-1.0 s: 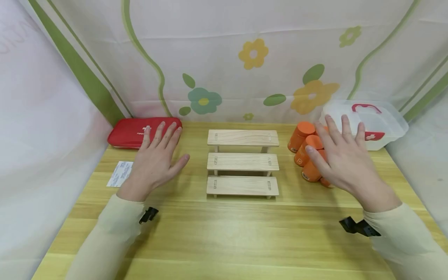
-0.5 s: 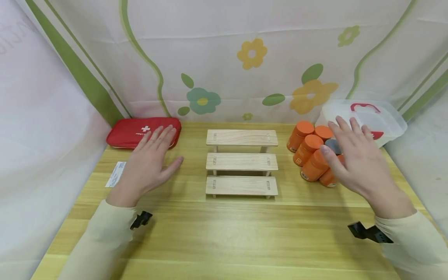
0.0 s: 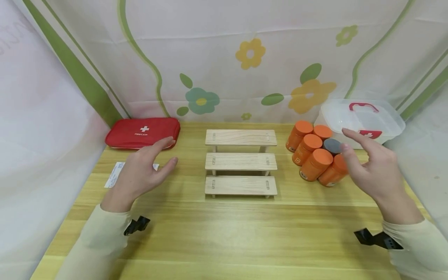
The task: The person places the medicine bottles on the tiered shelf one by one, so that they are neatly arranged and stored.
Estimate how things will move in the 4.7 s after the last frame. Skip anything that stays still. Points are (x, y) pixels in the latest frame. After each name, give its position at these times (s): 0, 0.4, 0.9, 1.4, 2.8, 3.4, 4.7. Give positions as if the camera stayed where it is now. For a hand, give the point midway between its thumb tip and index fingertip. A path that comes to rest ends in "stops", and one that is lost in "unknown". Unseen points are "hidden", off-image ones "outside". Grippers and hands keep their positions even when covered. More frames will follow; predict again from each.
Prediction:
orange medicine bottle: (335, 170) (335, 170) (335, 170) (335, 170) (333, 169) (338, 169) (343, 155)
left hand: (172, 150) (178, 160) (188, 175) (198, 184) (207, 186) stops
right hand: (347, 139) (351, 145) (354, 154) (350, 163) (346, 168) (354, 167) (366, 151)

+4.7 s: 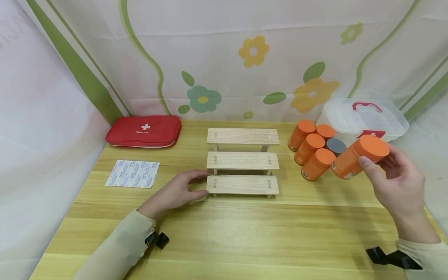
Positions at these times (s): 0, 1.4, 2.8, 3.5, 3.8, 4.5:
orange medicine bottle: (360, 156) (316, 133) (260, 121) (239, 119) (230, 119) (218, 120)
right hand: (371, 151) (323, 126) (265, 116) (243, 114) (233, 113) (219, 113)

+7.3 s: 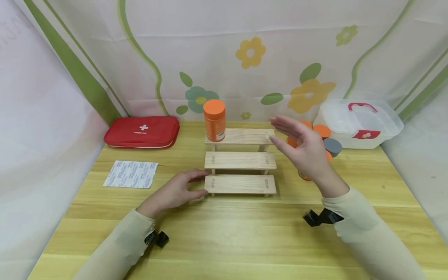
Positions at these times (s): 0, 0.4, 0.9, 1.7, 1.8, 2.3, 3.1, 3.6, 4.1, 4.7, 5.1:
right hand: (275, 130) (288, 133) (302, 139) (332, 152) (334, 154) (337, 161) (325, 165) stops

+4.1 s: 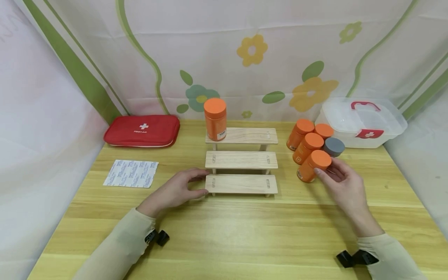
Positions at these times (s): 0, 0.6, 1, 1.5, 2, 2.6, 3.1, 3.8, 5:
orange medicine bottle: (314, 166) (314, 167) (314, 167) (318, 159) (315, 148) (308, 132) (299, 123) (282, 119) (270, 120)
right hand: (323, 165) (323, 165) (326, 165) (329, 159) (327, 148) (321, 131) (310, 119) (291, 114) (275, 115)

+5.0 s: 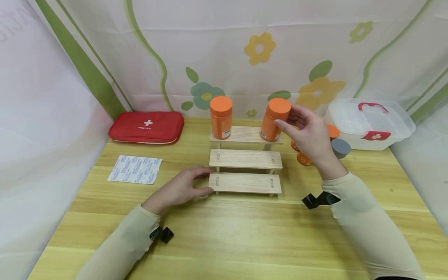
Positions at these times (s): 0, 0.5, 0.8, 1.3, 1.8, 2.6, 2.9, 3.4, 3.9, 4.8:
gray-capped medicine bottle: (339, 149) (339, 149) (339, 149) (339, 149) (339, 149) (339, 149) (339, 149) (333, 155) stops
right hand: (281, 114) (280, 117) (290, 120) (305, 131) (325, 137) (353, 145) (353, 148) (345, 150) stops

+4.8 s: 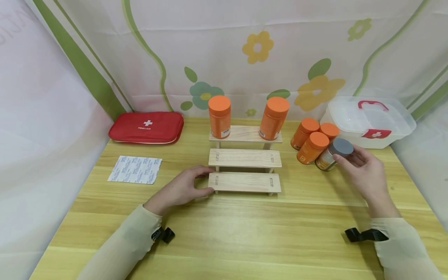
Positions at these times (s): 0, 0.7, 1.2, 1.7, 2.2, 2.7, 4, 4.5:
gray-capped medicine bottle: (334, 154) (344, 155) (341, 156) (326, 154) (306, 153) (282, 149) (232, 145) (224, 145)
right hand: (344, 151) (357, 152) (355, 154) (342, 149) (325, 148) (302, 145) (245, 141) (232, 140)

